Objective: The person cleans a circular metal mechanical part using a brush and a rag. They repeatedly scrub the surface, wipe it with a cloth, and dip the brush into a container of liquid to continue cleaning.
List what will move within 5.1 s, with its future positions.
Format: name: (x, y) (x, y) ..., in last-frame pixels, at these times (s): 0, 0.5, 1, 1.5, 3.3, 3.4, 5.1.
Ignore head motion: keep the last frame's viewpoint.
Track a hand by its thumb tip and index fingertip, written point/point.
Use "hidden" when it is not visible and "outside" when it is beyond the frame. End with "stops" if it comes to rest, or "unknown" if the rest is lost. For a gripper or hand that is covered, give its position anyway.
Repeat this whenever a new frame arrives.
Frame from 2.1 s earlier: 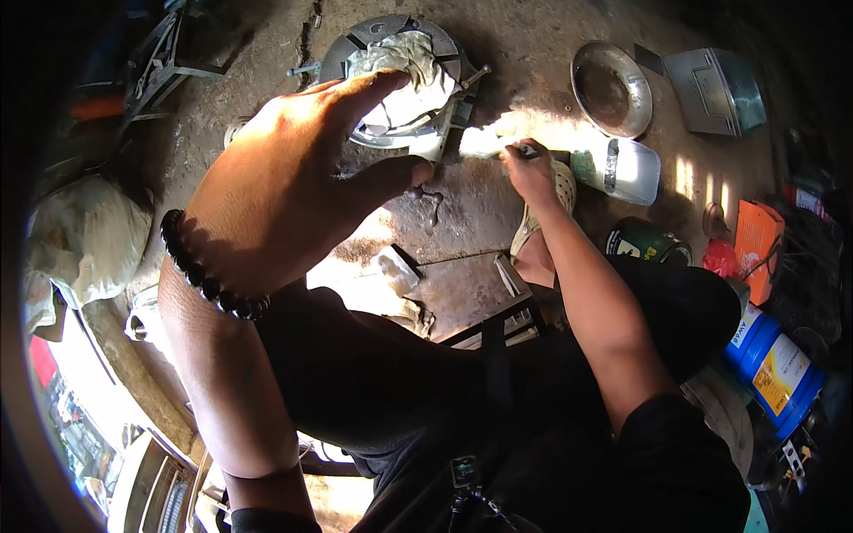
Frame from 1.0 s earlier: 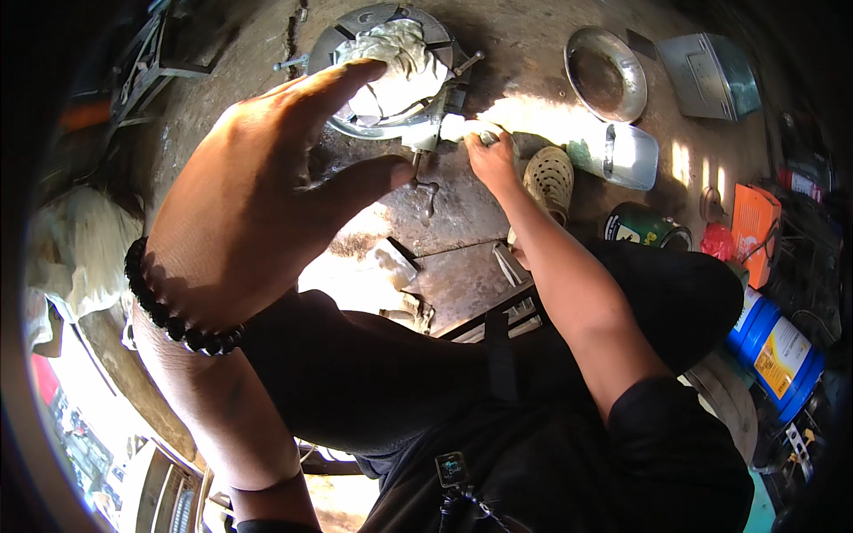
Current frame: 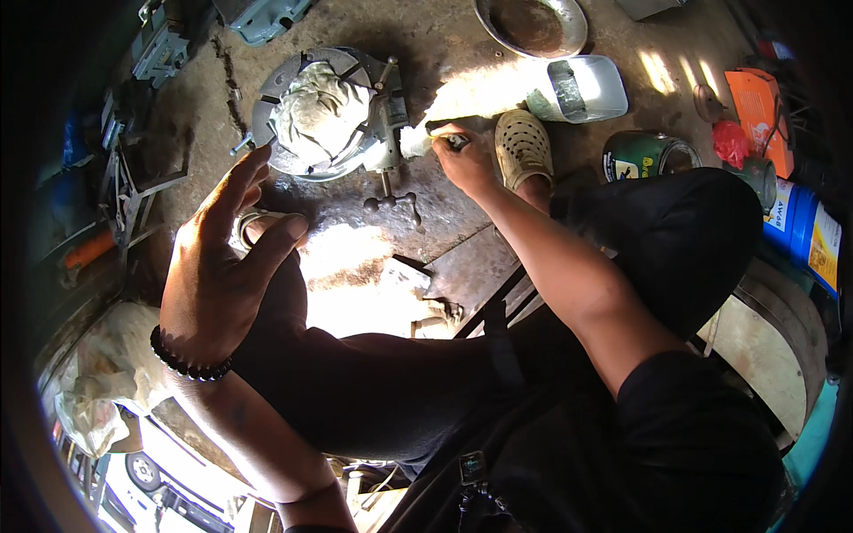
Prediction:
paintbrush with yellow and black handle: (432, 140) (421, 146) (432, 143) (433, 133) (433, 71) (436, 70) hidden
left hand: (297, 227)/(264, 150) (295, 235)/(261, 156) (285, 242)/(246, 172) (282, 248)/(242, 167) (296, 219)/(270, 142) (296, 216)/(271, 141) (456, 145)/(422, 120)
right hand: (430, 142)/(431, 135) (424, 147)/(426, 147) (432, 143)/(434, 144) (435, 137)/(435, 137) (433, 66)/(432, 67) (434, 66)/(433, 67) unknown

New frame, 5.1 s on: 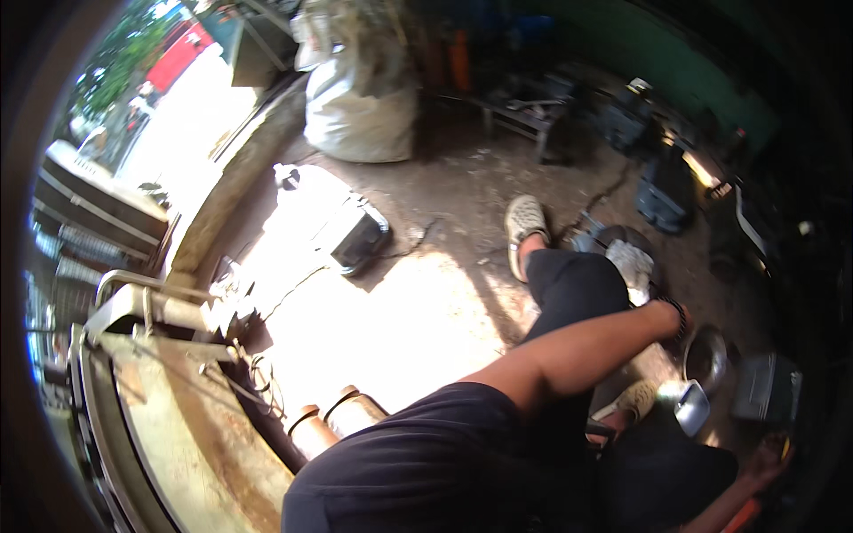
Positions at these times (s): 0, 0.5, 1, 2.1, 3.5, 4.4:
paintbrush with yellow and black handle: (785, 448) (786, 331) (794, 326) (775, 416) (692, 286) (684, 310)
left hand: (670, 355)/(668, 335) (654, 332)/(651, 320) (657, 329)/(653, 319) (634, 294)/(634, 278) (638, 274)/(631, 255) (638, 273)/(631, 254)
right hand: (791, 444)/(788, 430) (788, 336)/(781, 320) (794, 334)/(787, 314) (786, 412)/(785, 403) (694, 285)/(690, 285) (686, 311)/(681, 307)

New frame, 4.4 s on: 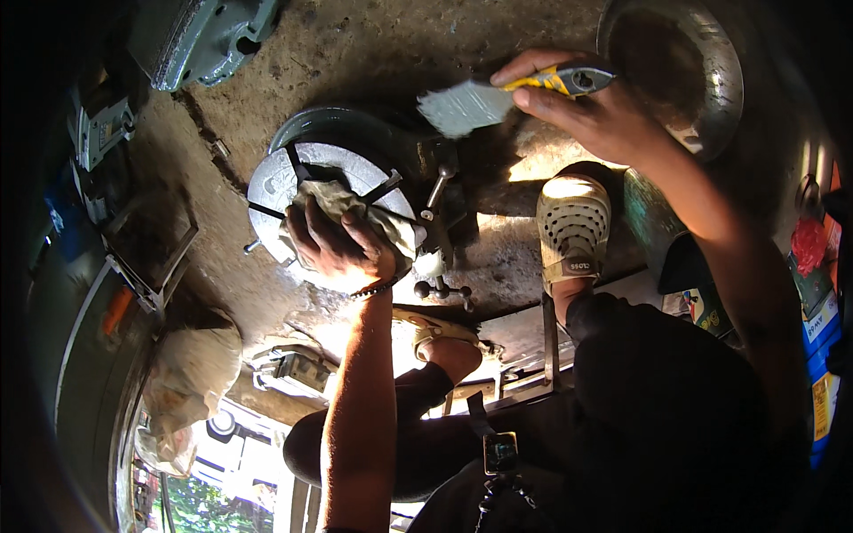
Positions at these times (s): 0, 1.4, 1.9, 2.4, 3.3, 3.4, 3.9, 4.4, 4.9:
paintbrush with yellow and black handle: (510, 93) (448, 110) (445, 120) (450, 113) (543, 125) (542, 119) (530, 143) (493, 167) (492, 171)
dirty white rag: (352, 221) (339, 220) (339, 218) (340, 219) (329, 224) (335, 238) (335, 238) (335, 238) (352, 224)
metal locking lever with ball end: (437, 192) (437, 192) (437, 192) (437, 192) (437, 192) (440, 192) (452, 195) (456, 208) (454, 210)
left hand: (349, 210)/(306, 197) (348, 209)/(310, 196) (350, 209)/(308, 197) (349, 208)/(308, 196) (374, 215)/(358, 193) (423, 194)/(410, 174) (480, 212)/(476, 178) (471, 239)/(467, 212) (300, 215)/(264, 214)
right hand: (517, 101)/(496, 89) (450, 128)/(441, 115) (446, 132)/(441, 122) (452, 124)/(448, 117) (541, 121)/(537, 115) (542, 117)/(540, 110) (528, 142)/(529, 135) (479, 174)/(489, 162) (475, 165)/(490, 165)

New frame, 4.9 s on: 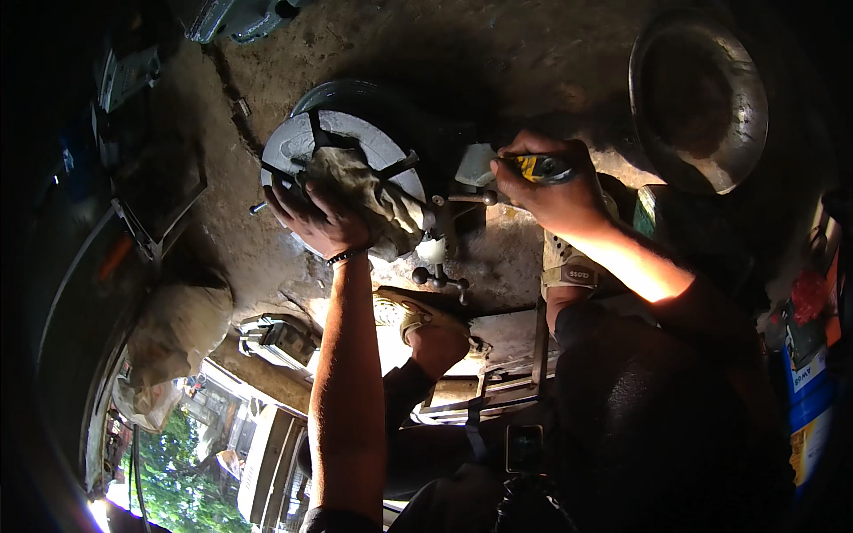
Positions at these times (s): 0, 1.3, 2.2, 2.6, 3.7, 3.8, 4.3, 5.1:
paintbrush with yellow and black handle: (509, 167) (496, 113) (500, 131) (507, 124) (547, 135) (546, 136) (515, 161) (493, 135)
left hand: (311, 182)/(276, 176) (320, 179)/(283, 167) (321, 179)/(285, 167) (320, 179)/(284, 166) (322, 178)/(289, 164) stops
right hand: (493, 158)/(508, 160) (477, 108)/(496, 117) (477, 121)/(498, 127) (491, 112)/(508, 120) (533, 134)/(547, 125) (533, 135)/(543, 127) (495, 153)/(508, 163) (467, 140)/(486, 137)

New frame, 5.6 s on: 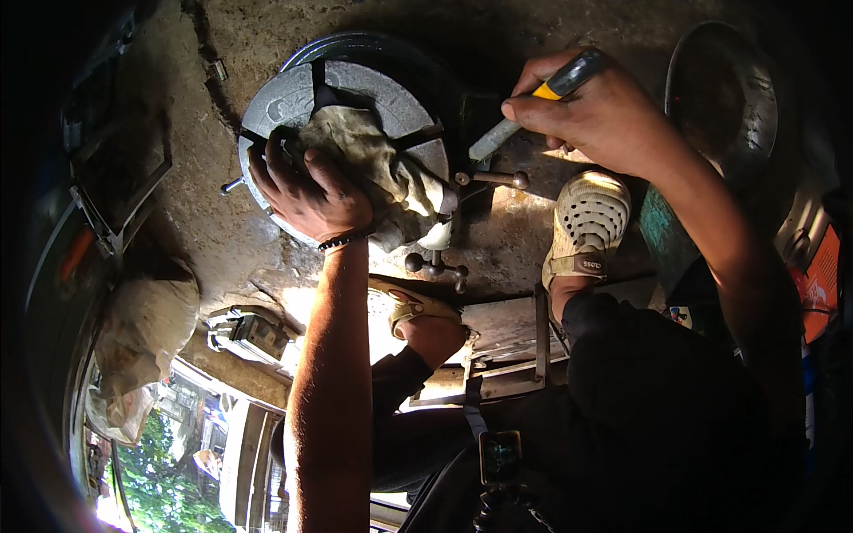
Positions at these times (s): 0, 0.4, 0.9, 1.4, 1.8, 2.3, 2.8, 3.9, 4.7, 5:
paintbrush with yellow and black handle: (530, 107) (553, 90) (520, 92) (518, 102) (570, 87) (515, 109) (522, 115) (650, 94) (637, 228) (583, 206)
dirty white rag: (368, 165) (370, 164) (364, 168) (365, 168) (365, 168) (355, 173) (360, 178) (357, 171) (334, 178) (334, 178)
metal locking lever with ball end: (493, 179) (493, 179) (493, 179) (493, 179) (493, 179) (493, 179) (493, 179) (493, 179) (482, 177) (476, 170)
left hand: (315, 148)/(278, 129) (315, 149)/(281, 128) (312, 150)/(277, 131) (310, 148)/(280, 129) (311, 149)/(279, 129) (307, 150)/(274, 132) (306, 150)/(276, 132) (305, 148)/(272, 129) (474, 165)/(455, 134) (453, 107)/(430, 93)
right hand: (505, 111)/(519, 112) (540, 83)/(550, 84) (495, 99)/(513, 101) (496, 110)/(517, 110) (550, 86)/(559, 85) (501, 114)/(510, 110) (511, 120)/(519, 111) (648, 112)/(645, 89) (629, 225)/(623, 219) (580, 207)/(579, 196)

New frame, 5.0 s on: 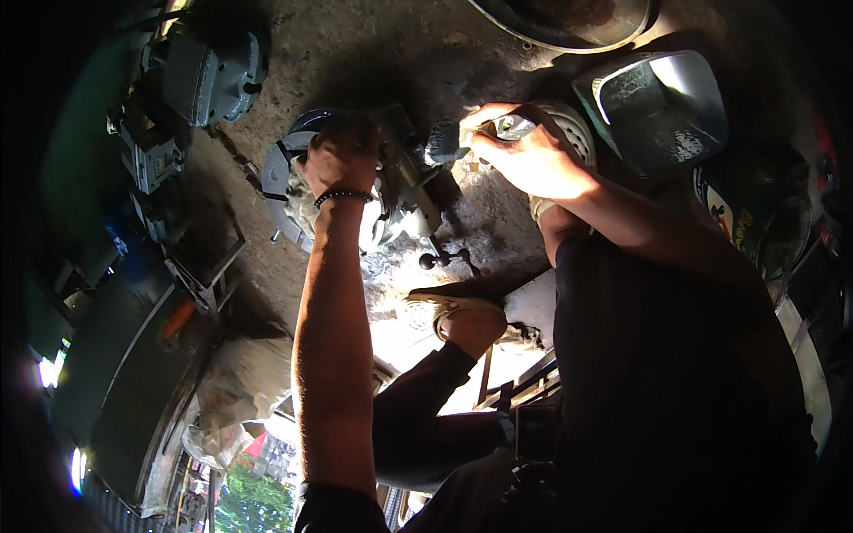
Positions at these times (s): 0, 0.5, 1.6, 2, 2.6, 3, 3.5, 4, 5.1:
paintbrush with yellow and black handle: (473, 135) (439, 171) (449, 176) (437, 148) (445, 167) (441, 152) (456, 175) (482, 175) (439, 199)
dirty white rag: (304, 200) (333, 192) (337, 188) (338, 188) (336, 186) (337, 188) (336, 187) (350, 188) (339, 178)
metal locking lever with ball end: (388, 157) (361, 151) stops
left hand: (373, 128)/(360, 128) (307, 187)/(280, 195) (314, 190)/(291, 192) (313, 191)/(291, 191) (313, 194)/(289, 191) (311, 193)/(288, 193) (310, 190)/(287, 190) (317, 181)/(290, 182) (310, 180)/(293, 176)
right hand: (466, 136)/(467, 130) (440, 171)/(438, 156) (448, 176)/(437, 166) (437, 160)/(435, 152) (443, 171)/(437, 163) (442, 162)/(431, 151) (459, 182)/(448, 173) (492, 189)/(474, 171) (470, 206)/(435, 208)

